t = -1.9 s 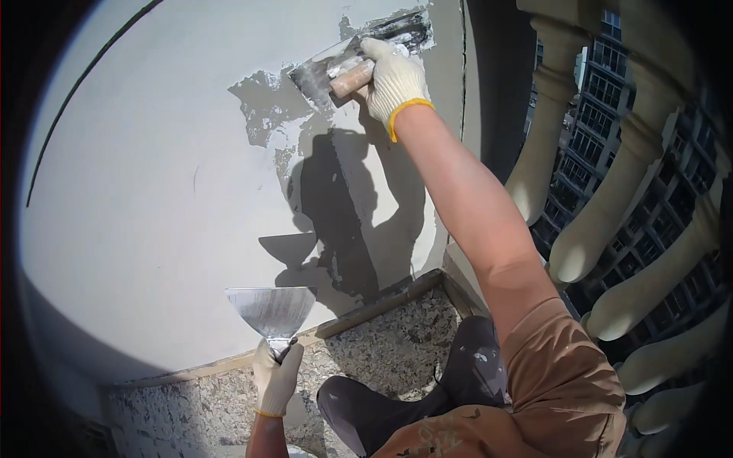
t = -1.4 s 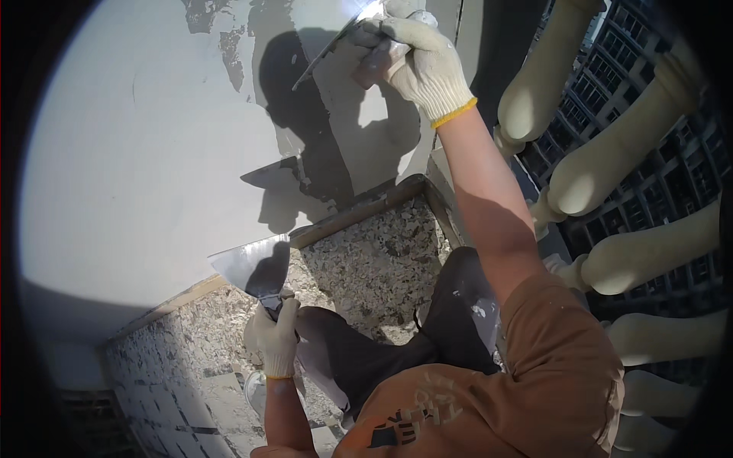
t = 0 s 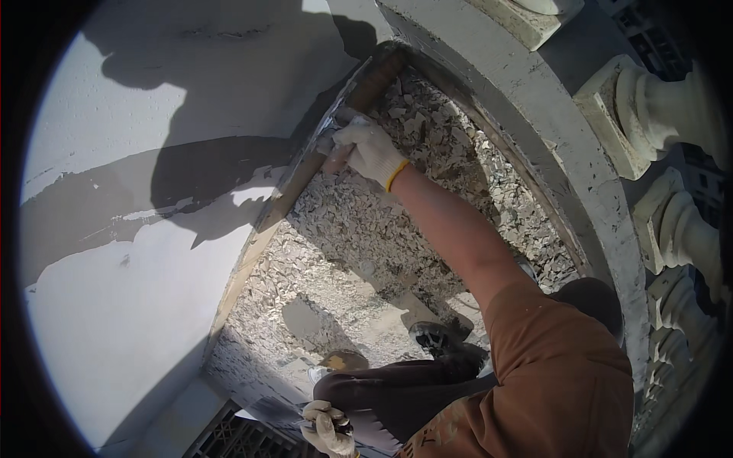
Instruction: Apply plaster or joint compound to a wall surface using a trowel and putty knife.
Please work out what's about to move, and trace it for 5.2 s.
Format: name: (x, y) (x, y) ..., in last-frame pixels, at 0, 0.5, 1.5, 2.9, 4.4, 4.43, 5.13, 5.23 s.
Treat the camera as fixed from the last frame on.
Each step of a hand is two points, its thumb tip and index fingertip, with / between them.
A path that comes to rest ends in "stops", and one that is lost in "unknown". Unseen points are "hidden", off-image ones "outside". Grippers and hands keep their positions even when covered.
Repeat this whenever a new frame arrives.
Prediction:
rectangular plastering trowel with wooden handle: (332, 120) (306, 107) (262, 70) hidden (362, 264) (362, 267) (360, 290) (357, 287)
wide metal putty knife: (281, 414) (281, 422) (278, 401) (252, 306) (330, 416) (339, 413) (356, 374) (357, 371)
left hand: (321, 414)/(327, 411) (321, 417)/(328, 416) (319, 404)/(324, 399) (283, 326)/(301, 323) (345, 414)/(353, 412) (355, 412)/(362, 409) (355, 381)/(362, 383) (356, 377)/(364, 381)
right hand: (336, 142)/(327, 116) (316, 122)/(315, 103) (272, 92)/(271, 72) unknown

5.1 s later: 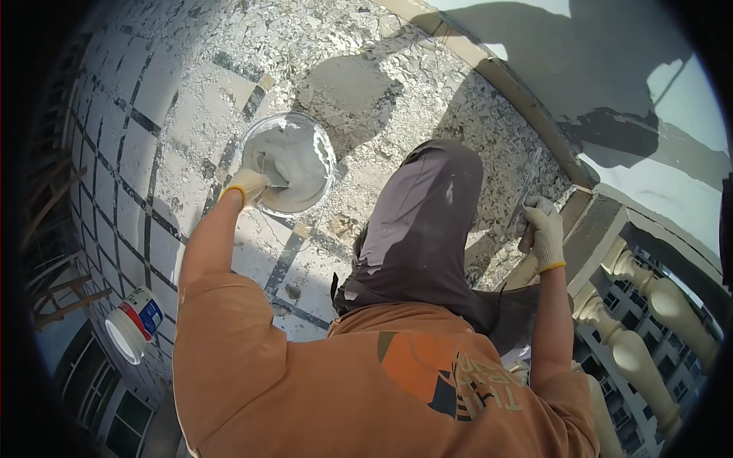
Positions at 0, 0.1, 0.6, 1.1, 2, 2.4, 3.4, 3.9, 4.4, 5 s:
rectangular plastering trowel with wooden handle: (525, 204) (530, 204) (535, 202) (542, 196) (442, 114) (450, 126) (567, 204) (547, 147) (556, 124) (685, 156)
wide metal putty knife: (270, 173) (280, 173) (286, 163) (296, 155) (209, 131) (426, 93) (566, 166) (422, 139) (422, 148) (463, 105)
left hand: (261, 176)/(258, 186) (271, 175)/(269, 188) (296, 175)/(297, 186) (285, 162)/(289, 174) (222, 164)/(224, 140) (337, 107)/(391, 56) (560, 144)/(526, 159) (405, 188)/(405, 186) (430, 200)/(403, 204) (444, 133)/(430, 137)
right hand: (531, 210)/(526, 205) (535, 212)/(531, 207) (539, 211)/(536, 206) (547, 205)/(543, 199) (454, 99)/(431, 87) (450, 85)/(415, 56) (578, 189)/(582, 169) (539, 153)/(546, 136) (546, 131)/(555, 124) (677, 161)/(681, 153)

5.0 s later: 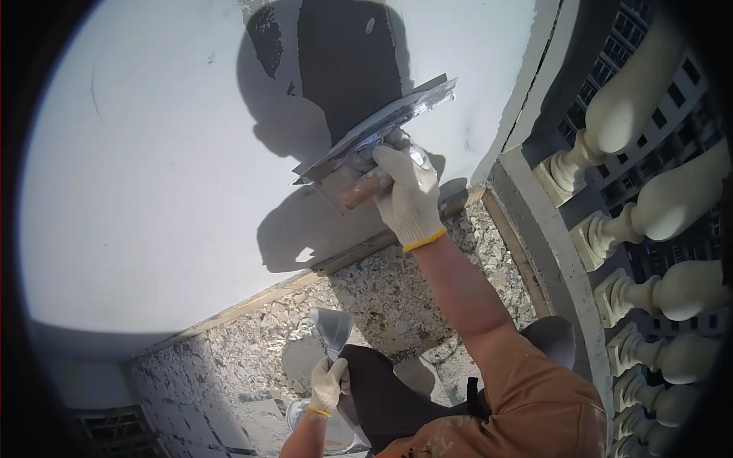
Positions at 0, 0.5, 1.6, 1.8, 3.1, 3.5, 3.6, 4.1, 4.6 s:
rectangular plastering trowel with wooden handle: (376, 134) hidden (406, 229) (405, 219) (401, 194) (408, 83) outside hidden (488, 155)
wide metal putty knife: (332, 333) (339, 303) (318, 390) (312, 392) (324, 367) (335, 334) (335, 324) (335, 304) (314, 329)
left hand: (341, 361)/(341, 368) (347, 329)/(348, 338) (338, 410)/(339, 417) (334, 412)/(333, 420) (340, 392)/(342, 403) (343, 365)/(346, 373) (342, 351)/(345, 360) (340, 330)/(344, 339) (321, 355)/(321, 363)

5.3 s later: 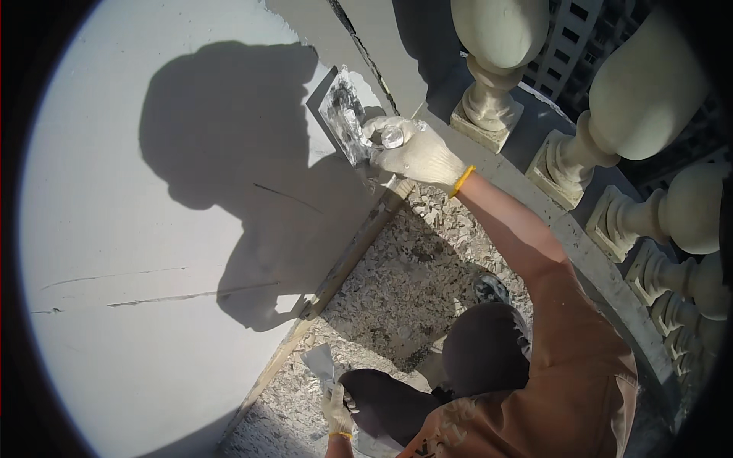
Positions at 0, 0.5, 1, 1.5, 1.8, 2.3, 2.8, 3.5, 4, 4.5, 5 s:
rectangular plastering trowel with wooden handle: (349, 124) (328, 198) (367, 140) (226, 39) (280, 181) (388, 201) (341, 185) (344, 239) (379, 189) (355, 155) (387, 198)
wide metal putty knife: (321, 365) (322, 361) (316, 372) (320, 356) (323, 354) (315, 385) (315, 376) (316, 374) (314, 387) (314, 378) (312, 381)
left hand: (336, 387)/(339, 392) (339, 381)/(340, 388) (332, 394)/(335, 398) (333, 377)/(335, 381) (336, 378)/(338, 383) (330, 404)/(333, 413) (331, 398)/(334, 407) (331, 396)/(333, 404) (329, 407)/(331, 416) stops
right hand: (378, 161)/(364, 144) (366, 210)/(348, 199) (377, 158)/(372, 151) (247, 70)/(237, 66) (323, 208)/(289, 182) (395, 212)/(384, 194) (368, 209)/(355, 188) (372, 245)/(357, 235) (385, 204)/(378, 189) (365, 180)/(353, 164) (392, 213)/(382, 196)

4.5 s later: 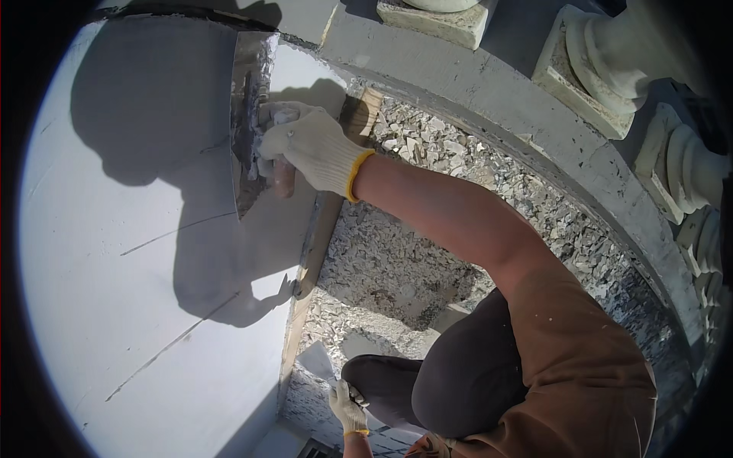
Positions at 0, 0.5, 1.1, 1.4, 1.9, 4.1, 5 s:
rectangular plastering trowel with wooden handle: (252, 120) (335, 146) (300, 133) (248, 153) (256, 123) hidden (76, 120)
wide metal putty knife: (318, 363) (318, 366) (317, 361) (319, 346) (316, 359) (322, 329) (318, 332)
left hand: (340, 383)/(343, 391) (339, 385)/(343, 393) (337, 379)/(341, 387) (336, 369)/(340, 377) (338, 375)/(342, 384) (342, 350)/(348, 352) (337, 348)/(344, 351)
right hand: (270, 152)/(261, 129) (346, 164)/(329, 145) (316, 163)/(304, 147) (295, 174)/(274, 157) (306, 142)/(296, 138) unknown

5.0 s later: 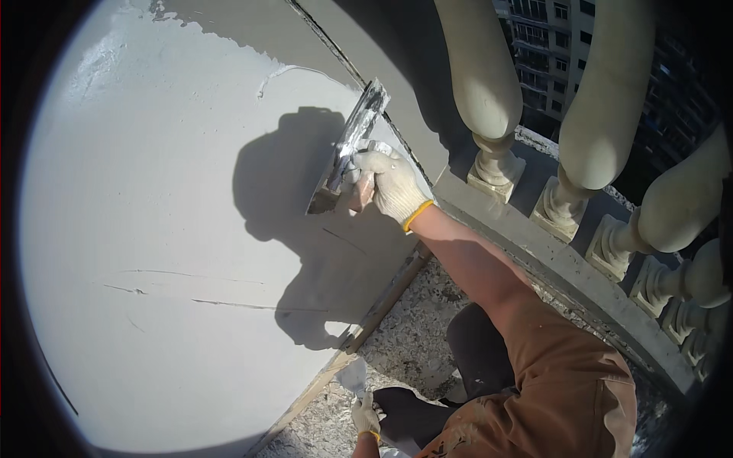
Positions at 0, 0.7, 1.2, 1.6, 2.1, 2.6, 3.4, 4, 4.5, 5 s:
rectangular plastering trowel with wooden handle: (348, 149) (130, 107) (221, 6) (143, 95) (220, 7) (178, 132) (246, 117) (244, 136) (342, 104) (272, 150)
wide metal putty knife: (354, 378) (360, 363) (361, 355) stops
left hand: (365, 394)/(368, 399) (374, 374)/(377, 378) (377, 365)/(381, 364) (377, 366)/(380, 366) (372, 356)/(375, 359) (376, 367)/(379, 370) (375, 368)/(378, 371) (374, 370)/(378, 374) (371, 373)/(375, 377) (380, 366)/(384, 368)
right hand: (365, 163)/(361, 159) (144, 92)/(147, 107) outside/(243, 8) (179, 69)/(194, 71) outside/(235, 2) (220, 119)/(225, 131) (287, 123)/(277, 122) (290, 142)/(281, 139) (368, 117)/(358, 103) (314, 161)/(298, 151)

